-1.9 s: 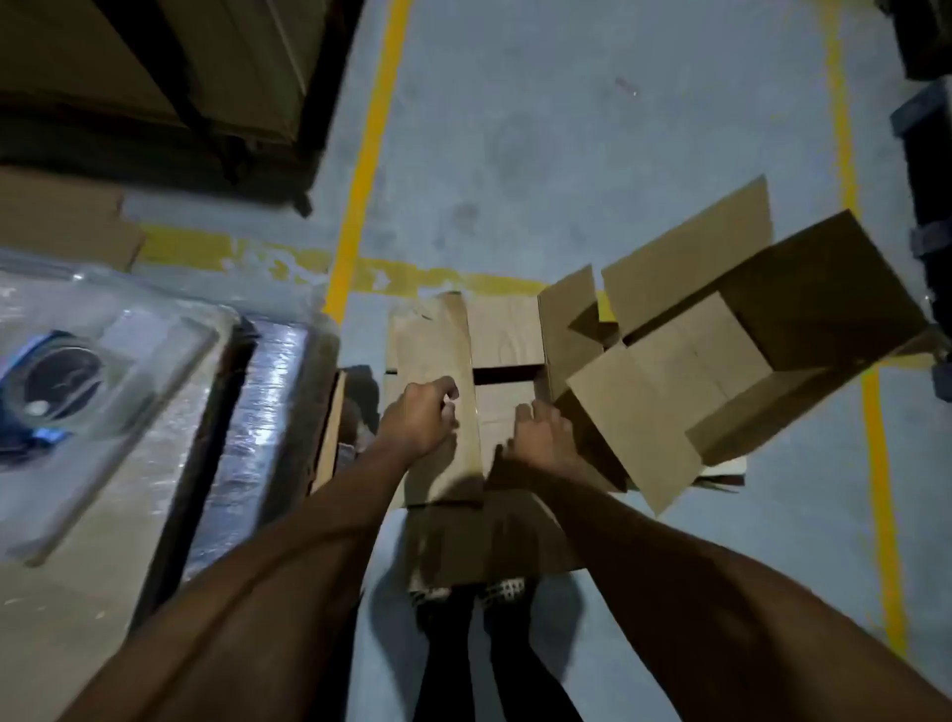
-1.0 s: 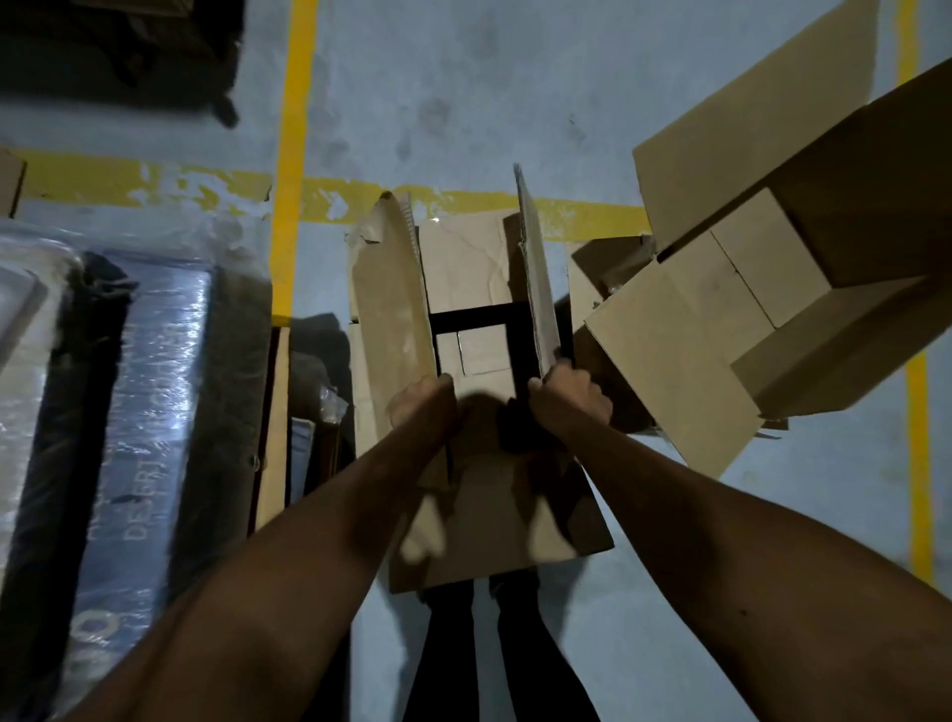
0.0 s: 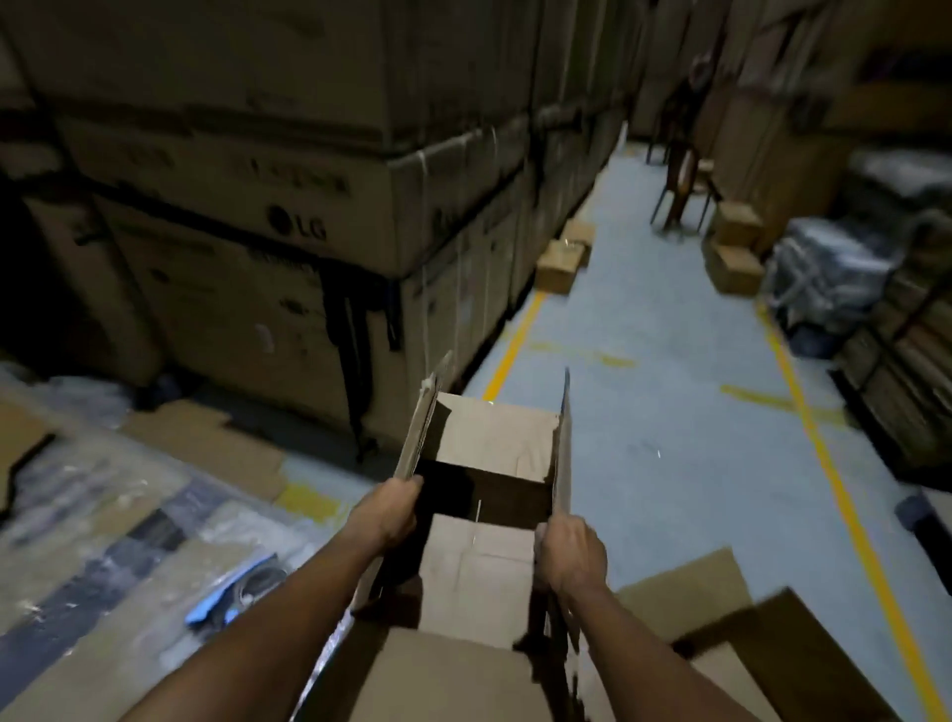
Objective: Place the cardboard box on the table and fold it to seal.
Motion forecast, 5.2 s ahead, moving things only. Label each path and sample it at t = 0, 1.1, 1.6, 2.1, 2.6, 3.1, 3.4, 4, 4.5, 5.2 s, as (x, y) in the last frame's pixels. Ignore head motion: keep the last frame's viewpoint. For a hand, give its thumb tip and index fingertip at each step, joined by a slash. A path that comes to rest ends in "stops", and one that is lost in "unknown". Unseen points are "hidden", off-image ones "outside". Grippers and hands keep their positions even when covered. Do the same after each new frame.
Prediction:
small brown cardboard box with a torn flap: (476, 558) outside outside outside outside outside outside outside outside outside
left hand: (398, 502)/(409, 483) outside outside outside outside outside outside outside outside unknown
right hand: (548, 520)/(549, 535) outside outside outside outside outside outside outside outside outside

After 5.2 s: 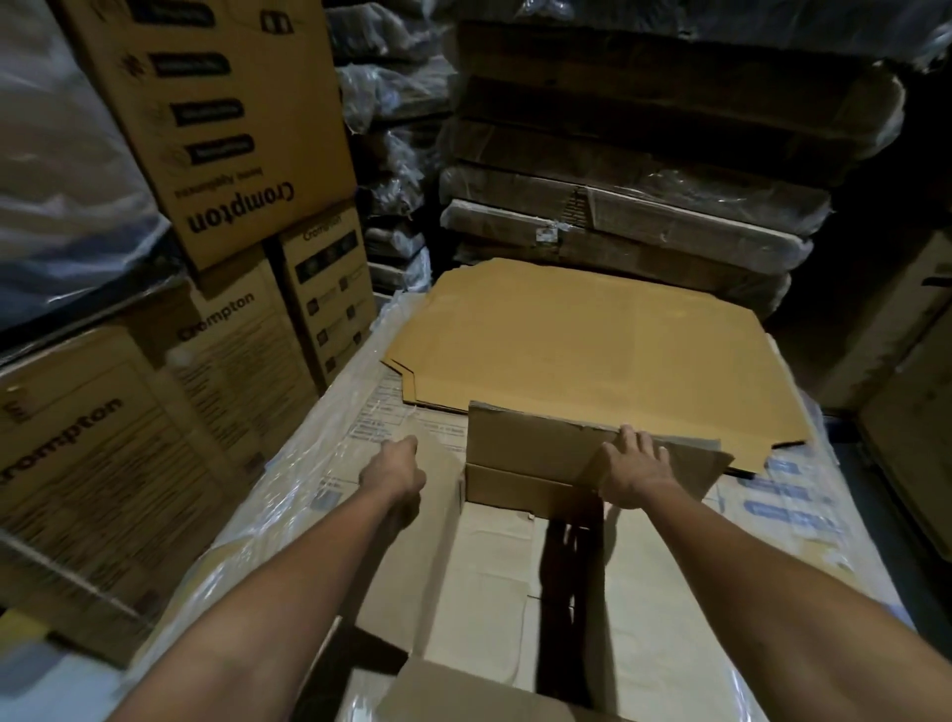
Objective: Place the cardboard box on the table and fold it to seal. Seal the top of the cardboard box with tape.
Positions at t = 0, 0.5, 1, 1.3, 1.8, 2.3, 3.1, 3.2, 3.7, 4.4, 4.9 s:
small brown cardboard box with a torn flap: (535, 573) (583, 588) (572, 616) (565, 628) (565, 629) (562, 636) (572, 619) (568, 607) (553, 591) (567, 590) (565, 589)
left hand: (417, 469)/(419, 456) (551, 557)/(545, 498) (539, 515)/(547, 515) (525, 539)/(531, 512) (520, 567)/(523, 541) (518, 613)/(522, 562) (504, 595)/(523, 566) (495, 577)/(520, 558) (508, 562)/(490, 514) (519, 556)/(482, 513) (806, 719)/(841, 682)
right hand: (606, 486)/(605, 440) (609, 491)/(613, 445) (606, 566)/(612, 557) (560, 621)/(580, 600) (504, 652)/(514, 612) outside/(493, 702) (642, 649)/(635, 589) (636, 654)/(629, 593) (606, 624)/(629, 560) (633, 621)/(666, 581) (838, 719)/(843, 706)

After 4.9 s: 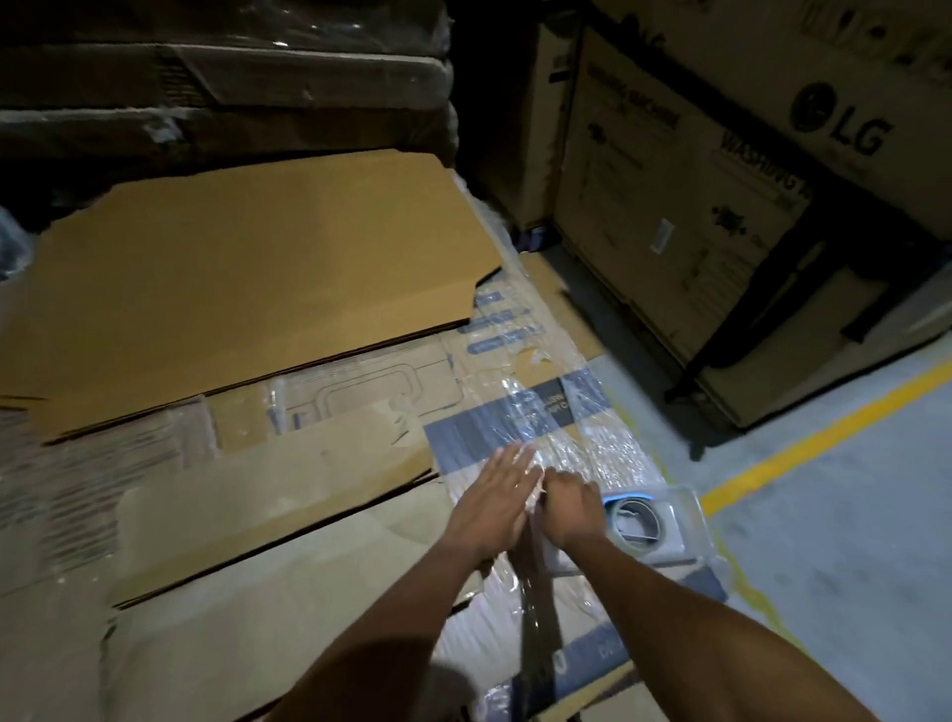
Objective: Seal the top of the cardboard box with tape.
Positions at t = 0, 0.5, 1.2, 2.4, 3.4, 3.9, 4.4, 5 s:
blue tape dispenser with clear tape roll: (631, 520) (620, 516) (619, 510) (295, 436) (239, 490) (246, 478) (250, 534) (184, 576)
left hand: (519, 517)/(535, 471) (573, 563)/(567, 484) (575, 561)/(563, 477) (233, 449)/(233, 433) (163, 503)/(185, 495) (171, 491)/(195, 491) (185, 564)/(201, 550) (89, 624)/(86, 619)
right hand: (541, 498)/(546, 482) (619, 530)/(627, 517) (623, 523)/(634, 521) (304, 470)/(302, 447) (253, 524)/(248, 472) (248, 518)/(246, 467) (263, 567)/(259, 512) (199, 599)/(193, 543)

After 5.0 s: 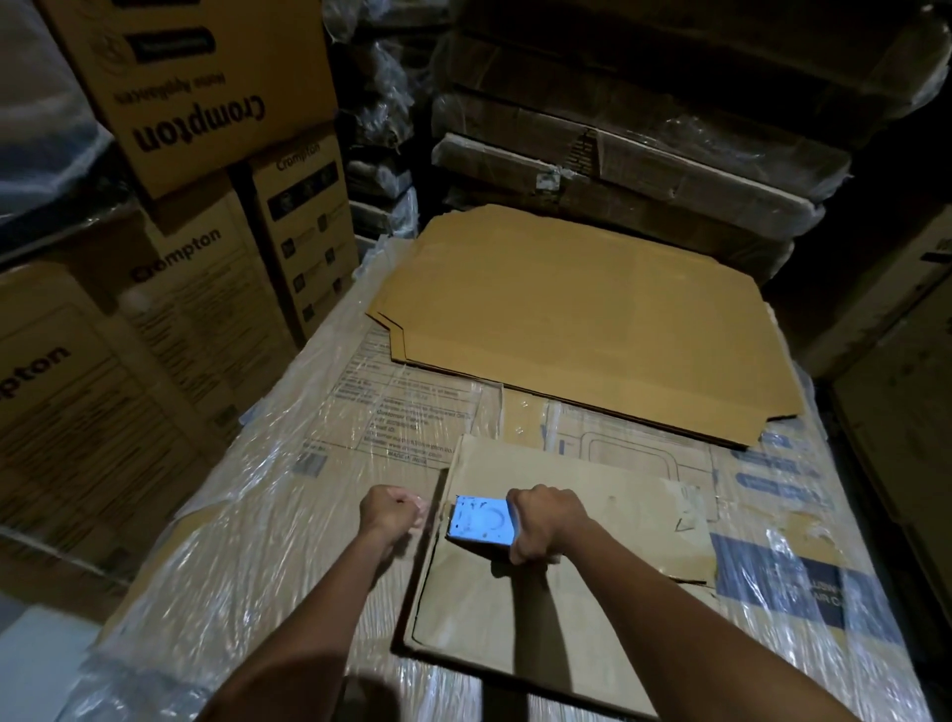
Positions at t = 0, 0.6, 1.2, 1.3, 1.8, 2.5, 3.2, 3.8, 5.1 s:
blue tape dispenser with clear tape roll: (492, 525) (484, 525) (478, 526) (479, 525) (488, 526) (548, 547) (585, 555) (615, 569) (724, 615)
left hand: (418, 513)/(424, 510) (429, 526)/(433, 525) (431, 509)/(433, 509) (435, 508)/(443, 517) (445, 507)/(452, 516) (470, 520)/(448, 478) (497, 521)/(470, 483) (590, 610)/(553, 558) (663, 632)/(617, 554)
right hand: (515, 555)/(514, 507) (505, 549)/(509, 505) (490, 545)/(504, 508) (485, 548)/(503, 508) (515, 554)/(514, 502) (566, 567)/(572, 530) (616, 574)/(606, 532) (636, 585)/(637, 550) (723, 641)/(728, 613)

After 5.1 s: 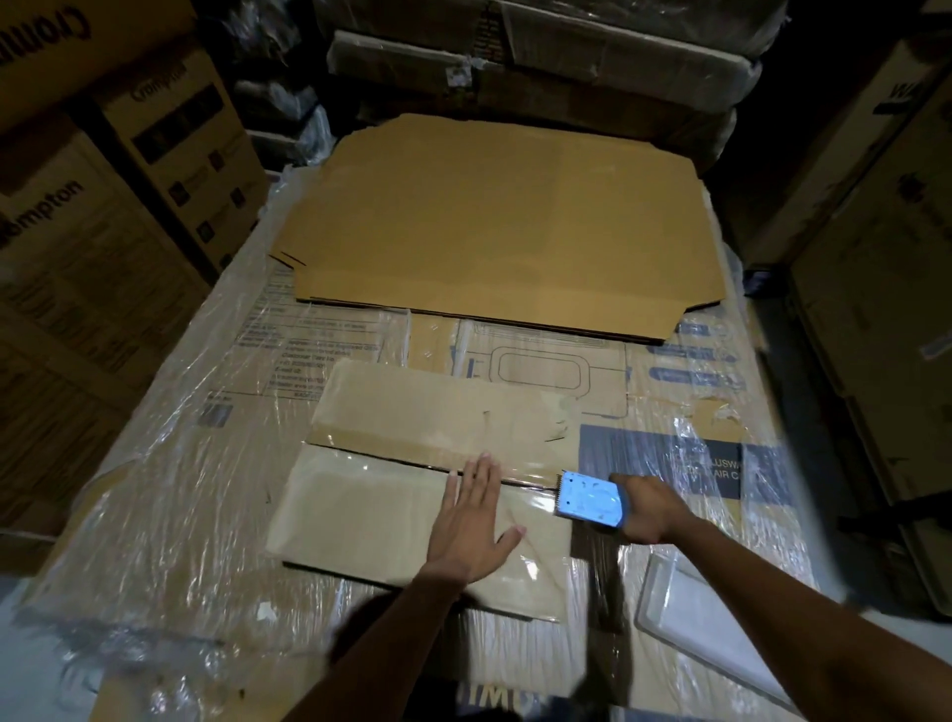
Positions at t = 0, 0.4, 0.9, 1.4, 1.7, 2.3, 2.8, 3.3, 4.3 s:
small brown cardboard box with a torn flap: (431, 479) (350, 462) (352, 462) (354, 458) (344, 454) (276, 442) (248, 441) (243, 433) (331, 436)
blue tape dispenser with clear tape roll: (593, 502) (514, 480) (544, 495) (522, 505) (521, 462) (507, 464) (512, 454) (511, 454) (548, 477)
left hand: (525, 525)/(490, 460) (498, 536)/(469, 447) (499, 538)/(486, 453) (509, 519)/(488, 451) (448, 475)/(433, 436) (314, 441)/(257, 405) (267, 422)/(227, 436) (369, 450)/(337, 418) (542, 421)/(540, 446)
right hand: (588, 525)/(600, 500) (549, 514)/(545, 474) (557, 515)/(568, 479) (521, 520)/(544, 515) (488, 464)/(520, 478) (468, 473)/(502, 482) (472, 468)/(524, 471) (472, 468)/(523, 471) (535, 508)/(550, 487)

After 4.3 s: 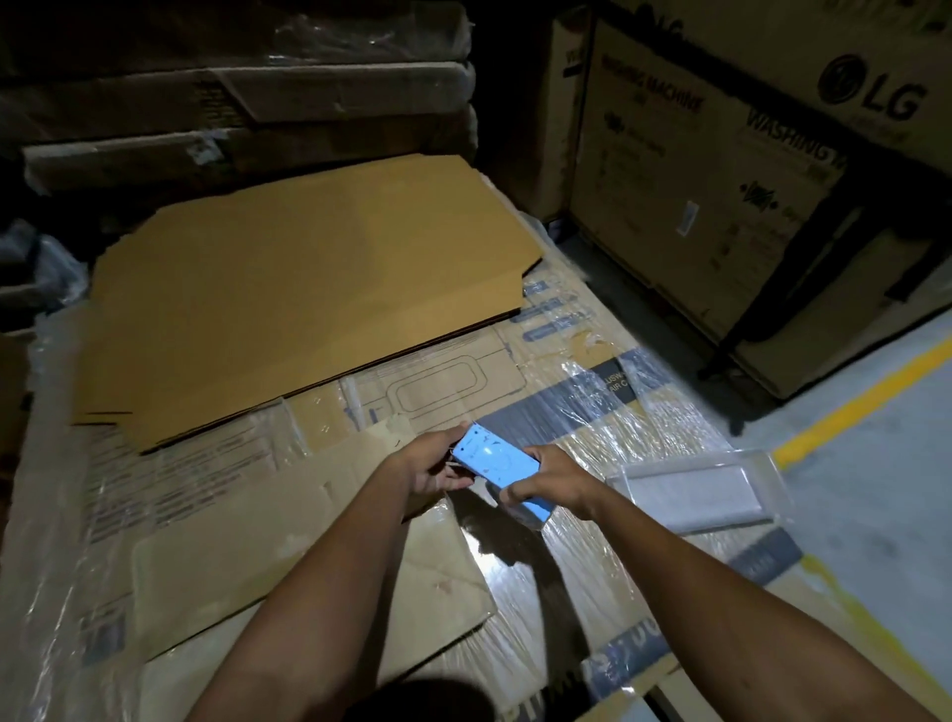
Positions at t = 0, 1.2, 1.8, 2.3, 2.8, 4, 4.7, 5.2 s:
small brown cardboard box with a torn flap: (297, 588) (297, 588) (297, 588) (297, 588) (297, 588) (297, 588) outside outside
blue tape dispenser with clear tape roll: (501, 469) (470, 524) (467, 521) (467, 520) (463, 518) (508, 565) (476, 603) (518, 695)
left hand: (469, 427)/(479, 448) (409, 407)/(404, 410) (410, 411)/(407, 412) (411, 412)/(406, 410) (409, 414)/(389, 395) (425, 438)/(422, 413) (437, 508)/(449, 490) (452, 518)/(454, 486)
right hand: (507, 502)/(508, 477) (457, 526)/(471, 529) (450, 517)/(463, 523) (452, 513)/(469, 520) (446, 511)/(462, 517) (493, 553)/(506, 560) (459, 589)/(482, 597) (515, 683)/(535, 694)

